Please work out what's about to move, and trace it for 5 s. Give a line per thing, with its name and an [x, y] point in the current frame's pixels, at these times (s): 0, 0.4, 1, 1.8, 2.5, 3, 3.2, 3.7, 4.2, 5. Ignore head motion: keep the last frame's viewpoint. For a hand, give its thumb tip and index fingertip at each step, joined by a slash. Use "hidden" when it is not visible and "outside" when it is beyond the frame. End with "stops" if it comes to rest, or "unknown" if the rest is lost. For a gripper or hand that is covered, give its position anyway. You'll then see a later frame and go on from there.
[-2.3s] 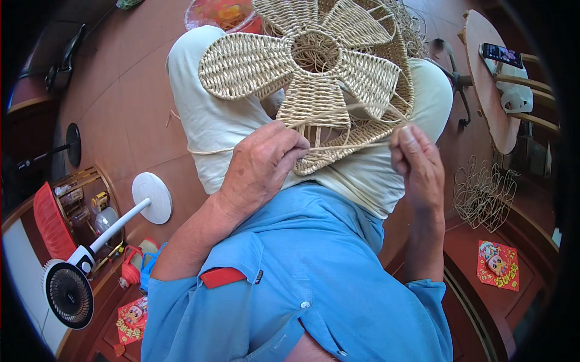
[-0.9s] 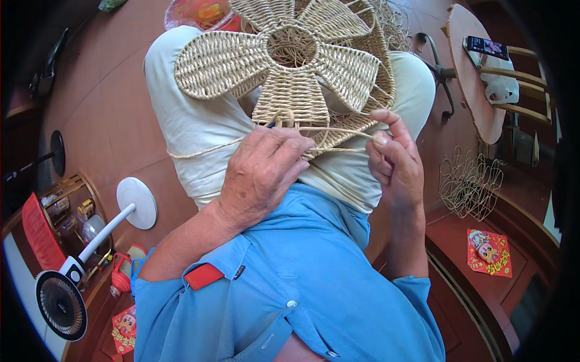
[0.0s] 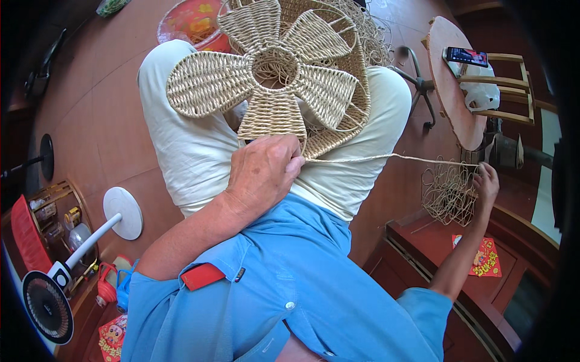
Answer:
long twisted straw cord: [395, 156] [354, 156] [339, 122] [354, 141] [291, 152] [288, 150] [288, 151] [278, 128] [276, 131] [270, 142]
left hand: [299, 160]/[289, 157] [299, 162]/[288, 159] [298, 160]/[289, 152] [290, 161]/[305, 126] [244, 168]/[242, 160] [237, 166]/[234, 158] [238, 165]/[234, 158] [238, 109]/[244, 99] [231, 136]/[229, 132] [249, 146]/[256, 132]
right hand: [479, 165]/[477, 165] [336, 161]/[327, 155] [312, 145]/[318, 138] [311, 153]/[312, 126] [301, 151]/[308, 131] [293, 163]/[298, 151] [292, 168]/[286, 157] [275, 177]/[270, 158] [268, 177]/[268, 160] [268, 176]/[273, 165]

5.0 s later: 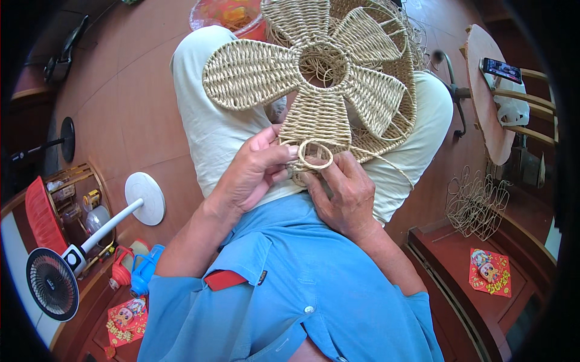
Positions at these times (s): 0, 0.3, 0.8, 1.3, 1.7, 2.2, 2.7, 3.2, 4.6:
long twisted straw cord: [313, 142] [291, 139] [181, 163] [190, 162] [209, 161] [206, 159] [162, 177] [181, 148] [350, 133]
left hand: [291, 145]/[297, 129] [272, 148]/[266, 126] [91, 150]/[94, 149] [135, 157]/[140, 156] [281, 146]/[294, 149] [277, 148]/[270, 149] [101, 155]/[108, 163] [136, 159]/[146, 157] [298, 162]/[302, 155]
right hand: [307, 177]/[313, 166] [303, 176]/[307, 164] [283, 162]/[295, 164] [285, 161]/[299, 165] [288, 157]/[302, 160] [287, 162]/[301, 153] [283, 166]/[294, 160] [282, 156]/[295, 160] [372, 155]/[371, 163]

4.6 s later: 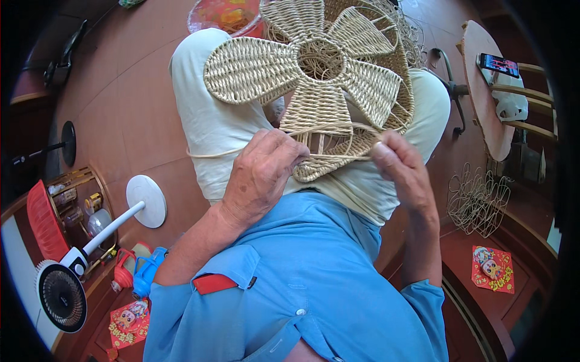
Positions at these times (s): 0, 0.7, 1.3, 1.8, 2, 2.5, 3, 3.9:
long twisted straw cord: [349, 127] [307, 52] [292, 47] [327, 99] [329, 107] [389, 145] [451, 155] [410, 134]
left hand: [299, 157]/[302, 149] [310, 161]/[310, 152] [315, 171]/[311, 151] [319, 170]/[321, 143] [320, 170]/[322, 144] [329, 163]/[329, 151] [347, 158]/[329, 155] [345, 154]/[331, 153]
right hand: [373, 148]/[372, 157] [332, 154]/[337, 128] [329, 146]/[347, 96] [368, 166]/[370, 129] [347, 165]/[361, 129] [419, 153]/[419, 144] [518, 155]/[518, 164] [355, 164]/[356, 120]

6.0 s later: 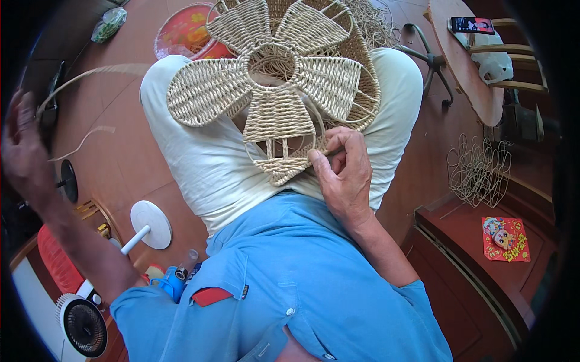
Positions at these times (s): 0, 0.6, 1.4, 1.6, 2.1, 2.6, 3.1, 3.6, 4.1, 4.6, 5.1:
long twisted straw cord: [77, 79] [282, 71] [279, 148] [256, 133] [279, 111] [277, 152] [275, 154] [264, 158] [241, 150] [163, 179] [199, 175]
left hand: [43, 92]/[50, 92] [294, 155]/[309, 121] [262, 168]/[260, 162] [239, 147]/[234, 140] [255, 127]/[255, 115] [273, 150]/[270, 125] [269, 152]/[266, 132] [254, 154]/[257, 131] [219, 153]/[225, 137] [87, 180]/[90, 180] [237, 171]/[246, 165]
right hand: [317, 153]/[325, 147] [317, 155]/[319, 146] [308, 164]/[302, 151] [292, 171]/[285, 154] [282, 177]/[280, 154] [278, 176]/[279, 156] [276, 176]/[284, 161] [279, 175]/[288, 164] [266, 168]/[265, 158] [253, 163]/[265, 163] [257, 160]/[268, 162]

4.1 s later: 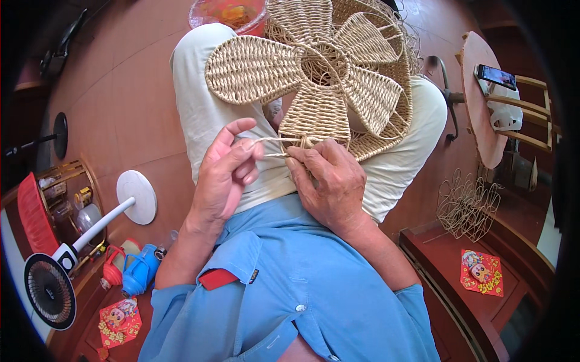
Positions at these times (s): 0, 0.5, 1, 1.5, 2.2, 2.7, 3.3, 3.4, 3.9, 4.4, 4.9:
long twisted straw cord: [270, 139] [163, 152] [218, 155] [232, 139] [245, 140] [136, 157] [231, 124] [231, 126] [231, 130] [218, 144] [368, 123]
left hand: [248, 137]/[254, 122] [83, 136]/[86, 137] [258, 160]/[266, 155] [279, 136]/[291, 138] [207, 157]/[211, 160] [49, 129]/[45, 130] [273, 146]/[286, 144] [272, 140]/[291, 139] [275, 140]/[293, 139] [283, 155]/[286, 146] [305, 153]/[306, 147]
right hand: [292, 163]/[295, 153] [280, 155]/[292, 158] [283, 153]/[295, 157] [289, 155]/[302, 145] [291, 159]/[291, 148] [278, 150]/[289, 153] [288, 149]/[295, 144] [292, 149]/[295, 137] [293, 155]/[294, 143] [296, 169]/[309, 161] [401, 123]/[410, 114]

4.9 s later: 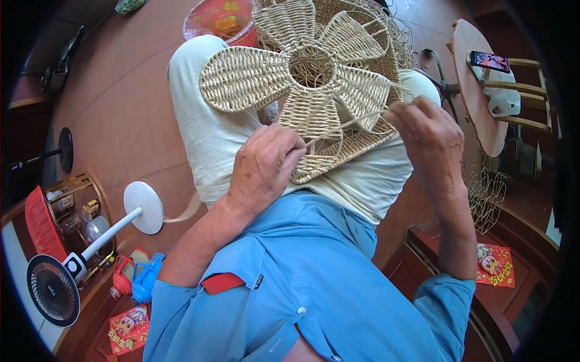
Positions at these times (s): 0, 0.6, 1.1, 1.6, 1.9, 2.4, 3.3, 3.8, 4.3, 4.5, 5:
long twisted straw cord: [358, 119] [335, 73] [272, 136] [405, 153] [458, 135] [404, 138] [367, 135] [182, 96] outside [234, 5] [245, 21]
left hand: [300, 154]/[300, 147] [305, 172]/[303, 152] [303, 184]/[298, 159] [339, 158]/[325, 158] [343, 154]/[327, 156] [339, 155]/[330, 153] [324, 164]/[325, 153] [75, 62]/[94, 53] unknown
right hand: [391, 116]/[399, 107] [326, 147]/[332, 142] [326, 149]/[335, 126] [447, 146]/[453, 148] [487, 144]/[489, 139] [351, 158]/[347, 128] [336, 168]/[348, 132] [345, 152]/[351, 150] [340, 149]/[347, 147] [342, 147]/[350, 146] [342, 152]/[350, 141]

